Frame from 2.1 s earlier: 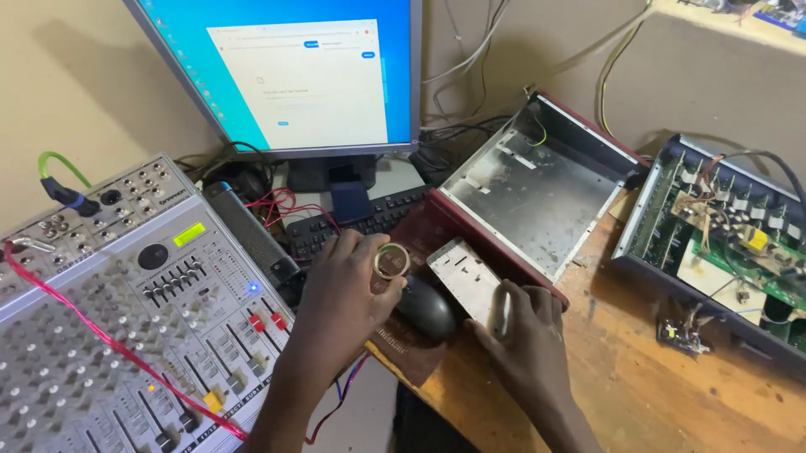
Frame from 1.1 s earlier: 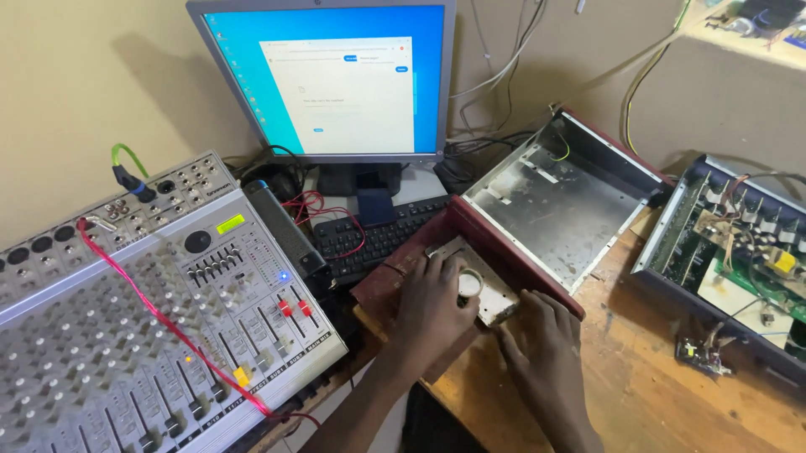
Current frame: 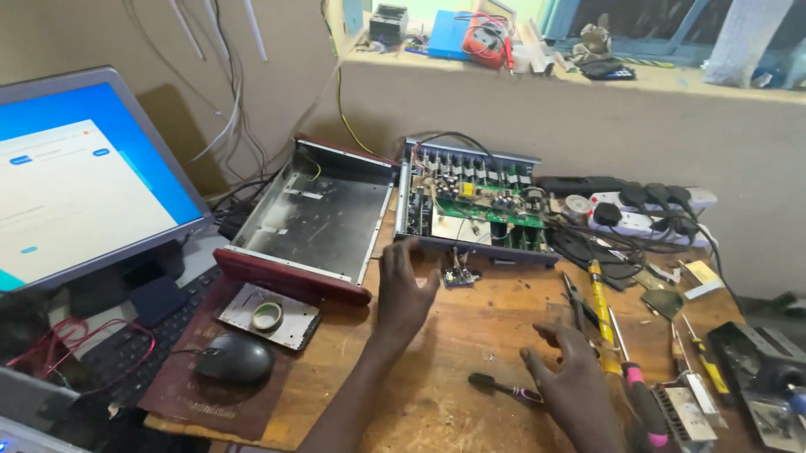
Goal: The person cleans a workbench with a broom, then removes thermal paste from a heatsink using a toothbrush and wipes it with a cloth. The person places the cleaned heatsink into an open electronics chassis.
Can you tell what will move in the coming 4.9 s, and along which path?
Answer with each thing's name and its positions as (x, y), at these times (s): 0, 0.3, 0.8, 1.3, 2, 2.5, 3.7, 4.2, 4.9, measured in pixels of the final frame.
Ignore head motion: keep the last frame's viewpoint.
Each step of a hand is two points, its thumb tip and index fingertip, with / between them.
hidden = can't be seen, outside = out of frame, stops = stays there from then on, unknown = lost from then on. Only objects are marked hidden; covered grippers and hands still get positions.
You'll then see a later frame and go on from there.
pink and black toothbrush: (506, 388) (506, 388) (492, 387) (624, 345) (620, 330) outside outside outside outside
hand broom with yellow handle: (603, 321) (603, 321) (603, 321) (645, 379) (640, 357) (794, 419) outside outside outside
left hand: (437, 271)/(417, 239) (417, 227)/(384, 233) (414, 225)/(404, 235) (420, 223)/(421, 237) (444, 249)/(442, 241) (441, 357)/(440, 330) (603, 443)/(591, 446) (423, 388)/(426, 372) (347, 367)/(356, 344)
right hand: (524, 350)/(536, 333) (546, 257)/(552, 266) (510, 393)/(503, 354) (633, 345)/(626, 330) (585, 341)/(607, 348) outside outside outside outside

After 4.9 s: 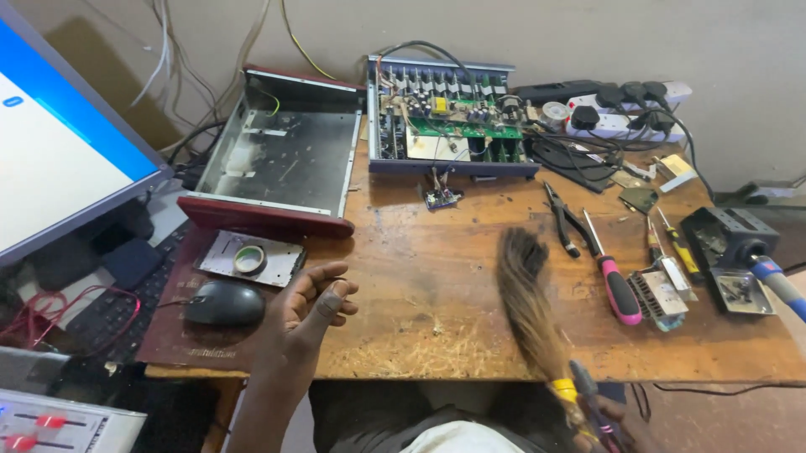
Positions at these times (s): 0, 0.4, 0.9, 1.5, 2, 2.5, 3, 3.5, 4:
pink and black toothbrush: (598, 415) (522, 397) (496, 413) (457, 437) (459, 421) (470, 413) (543, 362) (577, 387) outside
hand broom with yellow handle: (554, 365) (471, 354) (446, 369) (407, 390) (426, 404) (442, 407) (515, 369) (547, 380) (446, 443)
left hand: (338, 287)/(345, 268) (309, 282)/(315, 262) (233, 287)/(230, 270) (314, 383)/(303, 384) outside outside outside outside outside
right hand: (585, 412)/(575, 399) (511, 417)/(503, 387) unknown

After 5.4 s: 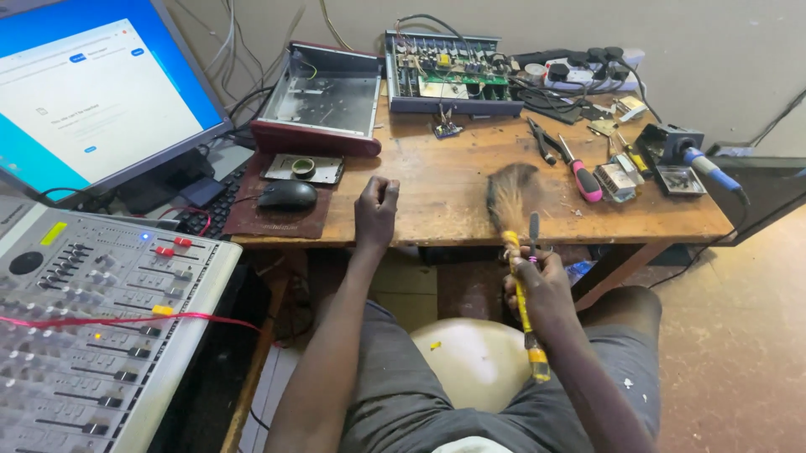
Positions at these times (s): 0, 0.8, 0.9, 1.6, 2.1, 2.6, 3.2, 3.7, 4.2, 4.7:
pink and black toothbrush: (534, 249) (473, 272) (456, 278) (483, 276) (475, 275) (502, 281) (469, 272) (430, 218) (495, 272) (639, 285)
hand broom with yellow handle: (515, 258) (451, 270) (436, 278) (461, 272) (455, 271) (476, 277) (445, 274) (415, 228) (477, 268) (607, 283)
left hand: (394, 182)/(396, 192) (423, 248)/(419, 278) (422, 244)/(416, 278) (390, 182)/(389, 205) (387, 185)/(384, 205) (379, 186)/(382, 207) (354, 158)/(357, 187) (361, 172)/(366, 195) (366, 178)/(362, 203) (369, 179)/(375, 202)
right hand: (517, 262)/(526, 253) (459, 286)/(462, 282) (444, 292)/(446, 286) (468, 288)/(469, 282) (462, 286)/(464, 279) (487, 296)/(492, 285) (454, 287)/(457, 276) (421, 231)/(424, 227) (482, 276)/(486, 274) (609, 294)/(615, 286)

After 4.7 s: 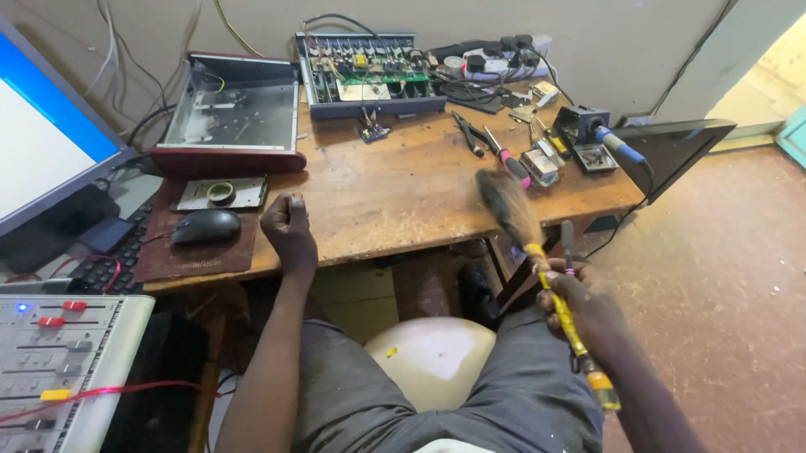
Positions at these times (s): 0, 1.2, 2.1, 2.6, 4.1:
pink and black toothbrush: (569, 264) (485, 234) (423, 230) (478, 245) (521, 258)
hand broom with yellow handle: (542, 267) (448, 206) (384, 185) (433, 201) (485, 194)
left hand: (294, 196)/(303, 219) (302, 199)/(298, 226) (285, 117)/(292, 150) (339, 108)/(341, 139) (402, 124)/(396, 153)
right hand: (544, 278)/(549, 268) (467, 240)/(473, 234) (416, 244)/(410, 234) (469, 252)/(456, 253) (507, 265)/(507, 245)

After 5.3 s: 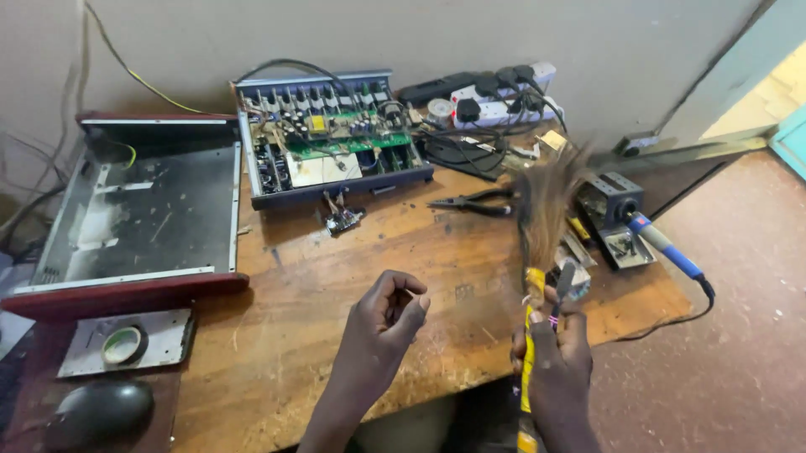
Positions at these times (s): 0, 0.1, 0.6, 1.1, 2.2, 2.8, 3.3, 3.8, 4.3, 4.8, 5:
pink and black toothbrush: (555, 312) (559, 325) (476, 250) (462, 232) (493, 225) (608, 275) (596, 273) (410, 301) (407, 332) (399, 319) (393, 336)
hand broom with yellow handle: (535, 287) (542, 293) (466, 233) (454, 222) (470, 219) stops
small heatsink with circuit board: (577, 279) (577, 279) (577, 279) (577, 279) (577, 279) (560, 266) (549, 253) (372, 314) (378, 314) stops
left hand: (425, 297)/(424, 302) (423, 296)/(424, 300) (417, 302)/(417, 310) (401, 311)/(403, 321) (410, 318)/(411, 328) (425, 331)/(423, 342) (407, 332)/(406, 336) (367, 331)/(354, 287) (383, 331)/(366, 307) stops
right hand: (538, 311)/(542, 294) (541, 322)/(549, 309) (464, 253)/(476, 256) (455, 250)/(465, 224) (486, 241)/(491, 232) (569, 278)/(584, 271) (566, 268)/(564, 257) (386, 322)/(393, 293) (410, 345)/(407, 333) (403, 336)/(399, 330) (406, 357)/(395, 351)

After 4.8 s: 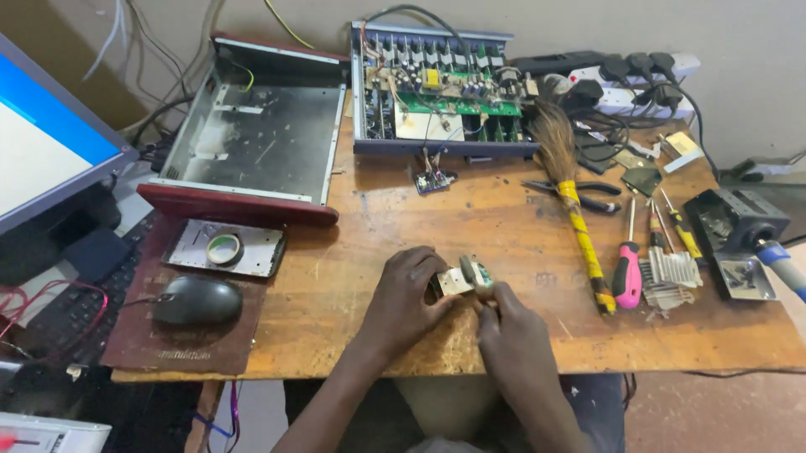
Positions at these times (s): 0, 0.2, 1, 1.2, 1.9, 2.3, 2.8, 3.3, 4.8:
pink and black toothbrush: (480, 292) (471, 307) (474, 309) (478, 311) (497, 314) (493, 305) (486, 293) (485, 315) (471, 284)
left hand: (463, 298)/(449, 271) (459, 300)/(448, 274) (457, 306)/(445, 271) (458, 307)/(448, 272) (463, 304)/(449, 273) (465, 303)/(469, 270) (470, 296)/(473, 264) (467, 297)/(471, 266) (453, 284)/(460, 244)
right hand: (482, 309)/(476, 303) (481, 331)/(470, 322) (485, 330)/(477, 331) (491, 335)/(483, 332) (504, 328)/(500, 329) (500, 320)/(495, 311) (491, 309)/(487, 305) (480, 341)/(488, 340) (474, 300)/(464, 301)

